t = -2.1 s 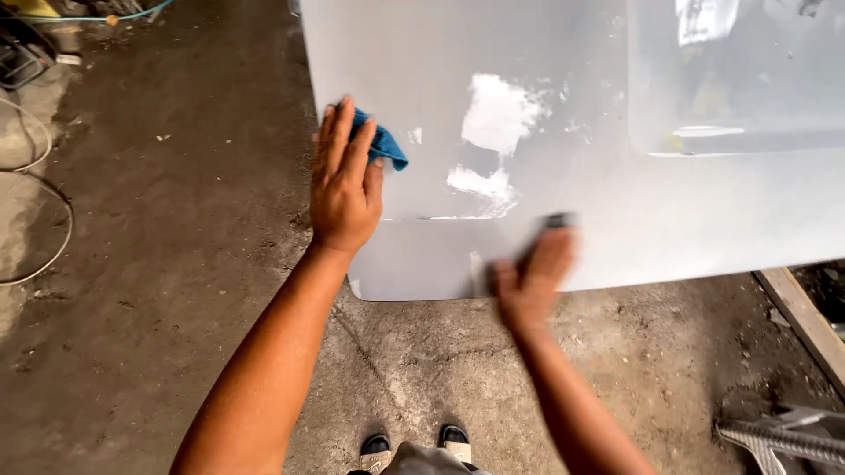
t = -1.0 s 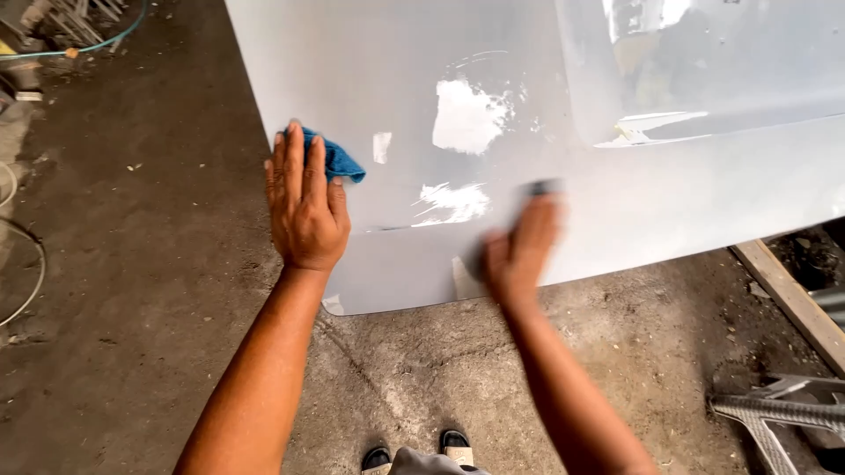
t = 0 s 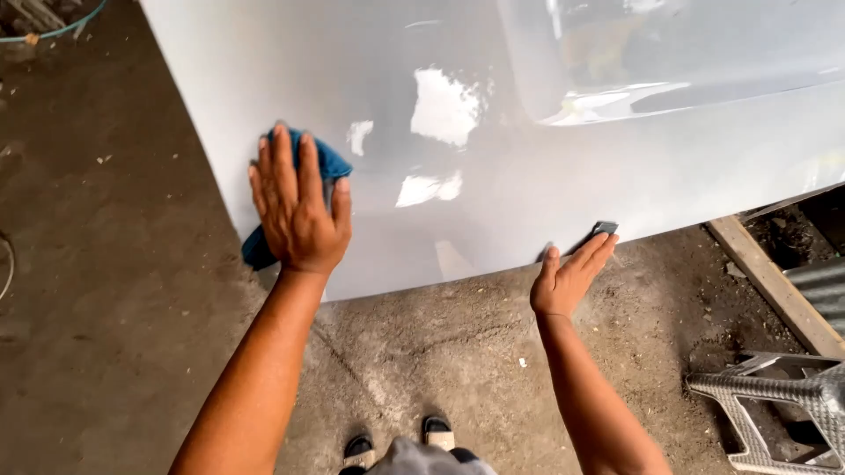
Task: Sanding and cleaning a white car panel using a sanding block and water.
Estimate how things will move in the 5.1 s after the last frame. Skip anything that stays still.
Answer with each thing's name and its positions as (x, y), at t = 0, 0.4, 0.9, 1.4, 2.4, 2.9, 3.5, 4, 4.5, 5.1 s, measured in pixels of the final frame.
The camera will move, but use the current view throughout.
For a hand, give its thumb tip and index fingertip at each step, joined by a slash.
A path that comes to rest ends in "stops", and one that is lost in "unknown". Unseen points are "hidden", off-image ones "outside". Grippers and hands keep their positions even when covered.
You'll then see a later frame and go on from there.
blue cloth: (301, 185) (298, 197) (302, 199) (305, 195) (257, 181) (272, 172) (288, 176) (248, 165) (224, 154) (211, 130)
dark sanding block: (581, 241) (405, 274) (455, 241) (576, 219) (546, 178) (516, 100) (310, 139) outside outside outside
left hand: (346, 180)/(310, 134) (336, 185)/(293, 145) (345, 190)/(299, 151) (346, 190)/(298, 149) (269, 192)/(238, 150) (283, 189)/(263, 142) (294, 198)/(280, 150) (264, 179)/(262, 149) (256, 183)/(258, 136) (237, 158)/(221, 103)
right hand: (553, 245)/(607, 231) (398, 324)/(391, 279) (448, 268)/(461, 232) (555, 213)/(611, 192) (490, 201)/(539, 156) (462, 128)/(530, 76) (330, 196)/(311, 112) (299, 62)/outside outside outside

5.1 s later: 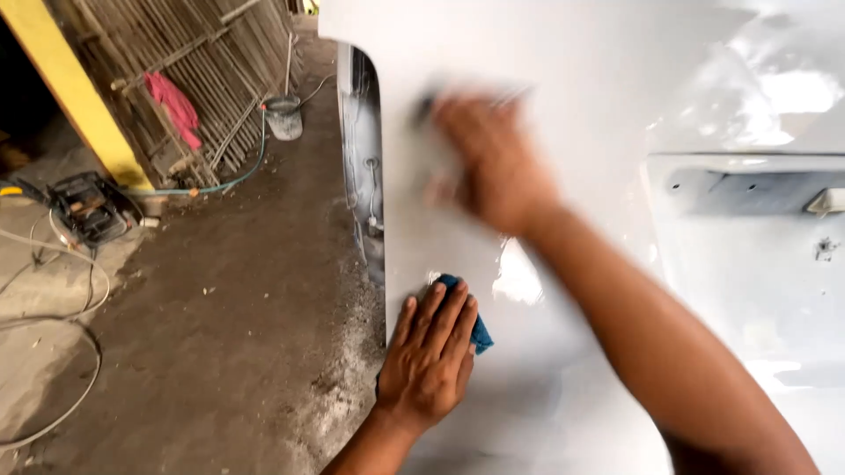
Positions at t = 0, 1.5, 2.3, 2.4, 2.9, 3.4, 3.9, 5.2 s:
blue cloth: (456, 323) (474, 267) (503, 274) (512, 274) (518, 237) (648, 119) (658, 52) (498, 120)
dark sanding block: (469, 106) (567, 43) (787, 27) (607, 39) (791, 31) outside outside (687, 94)
left hand: (471, 350)/(472, 302) (495, 289)/(492, 239) (536, 285)/(523, 233) (549, 283)/(526, 229) (561, 242)/(534, 192) (739, 71)/(742, 14) (712, 43)/outside (524, 128)/(488, 83)
right hand: (422, 189)/(436, 112) (519, 120)/(543, 43) (719, 29)/outside (548, 101)/(595, 26) (747, 62)/(799, 2) outside outside (637, 162)/(677, 91)

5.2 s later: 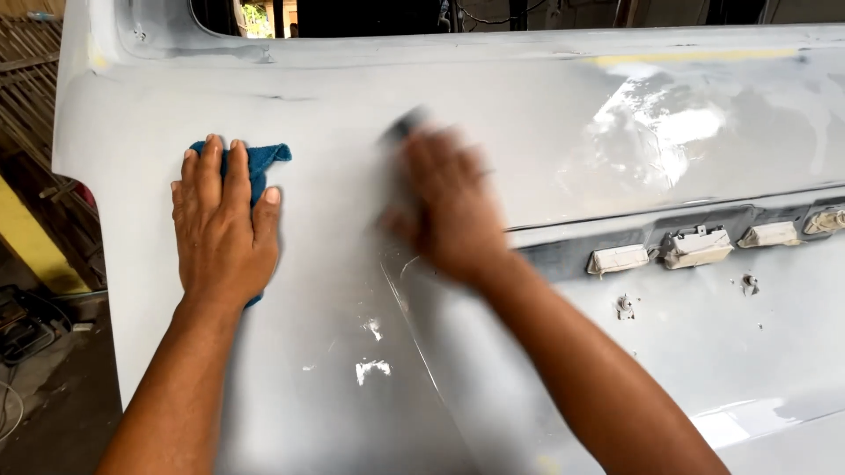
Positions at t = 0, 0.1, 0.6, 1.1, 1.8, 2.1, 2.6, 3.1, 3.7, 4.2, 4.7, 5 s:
blue cloth: (248, 185) (241, 184) (227, 189) (235, 181) (242, 180) (246, 179) (228, 178) (226, 188) (292, 64) (165, 110) (197, 225) (186, 230)
dark sanding block: (425, 145) (364, 208) (351, 107) (411, 88) (334, 165) (439, 82) (312, 79) (416, 65) (547, 70) (542, 84) (419, 79) (194, 141)
left hand: (274, 191)/(235, 148) (264, 192)/(232, 146) (261, 195)/(229, 148) (266, 193)/(233, 144) (277, 195)/(247, 145) (277, 193)/(240, 148) (274, 192)/(234, 149) (271, 192)/(222, 146) (345, 36)/(306, 5) (208, 98)/(148, 63) (251, 261)/(199, 205) (243, 263)/(189, 208)
right hand: (394, 214)/(417, 142) (364, 290)/(341, 215) (343, 180)/(346, 100) (379, 135)/(398, 66) (337, 201)/(348, 125) (401, 121)/(432, 56) (294, 124)/(308, 64) (388, 98)/(413, 44) (532, 90)/(544, 57) (500, 108)/(541, 55) (374, 107)/(420, 50) (194, 189)/(186, 119)

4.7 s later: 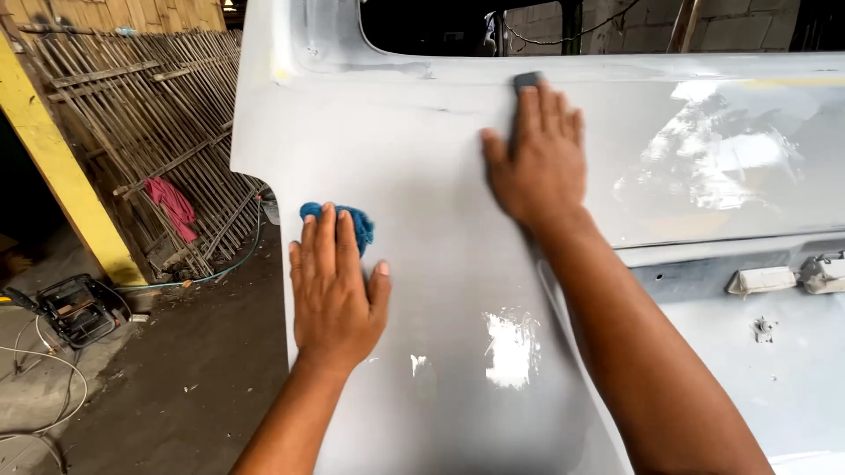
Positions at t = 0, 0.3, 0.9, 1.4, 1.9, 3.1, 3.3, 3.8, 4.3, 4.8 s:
blue cloth: (338, 235) (328, 239) (332, 236) (324, 232) (307, 235) (334, 240) (333, 242) (330, 252) (341, 236) (377, 94)
dark sanding block: (531, 108) (335, 163) (418, 98) (381, 76) (445, 93) (327, 139) (447, 134) (285, 148) (411, 192) (631, 160)
left hand: (380, 268)/(339, 217) (373, 270)/(331, 220) (369, 270)/(332, 216) (363, 269)/(326, 215) (353, 270)/(309, 217) (375, 275)/(336, 224) (371, 276)/(334, 225) (372, 278)/(334, 226) (379, 269)/(343, 216) (423, 98)/(379, 58)
right hand: (487, 133)/(533, 83) (332, 205)/(330, 144) (413, 116)/(394, 93) (361, 118)/(362, 73) (419, 143)/(428, 93) (298, 202)/(299, 153) (410, 185)/(418, 136) (244, 210)/(255, 163) (398, 255)/(391, 188) (590, 210)/(602, 154)

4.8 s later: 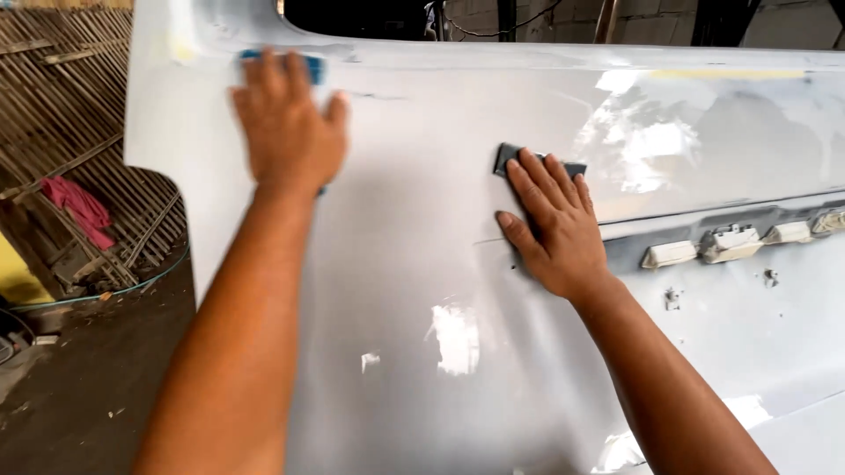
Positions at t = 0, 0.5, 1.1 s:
blue cloth: (288, 92) (565, 152) (411, 198)
dark sanding block: (539, 168) (657, 148) (647, 182)
left hand: (339, 99)/(288, 53) (601, 187)/(595, 136) (457, 186)/(402, 150)
right hand: (503, 215)/(514, 161) (618, 177)/(633, 134) (610, 236)/(616, 182)

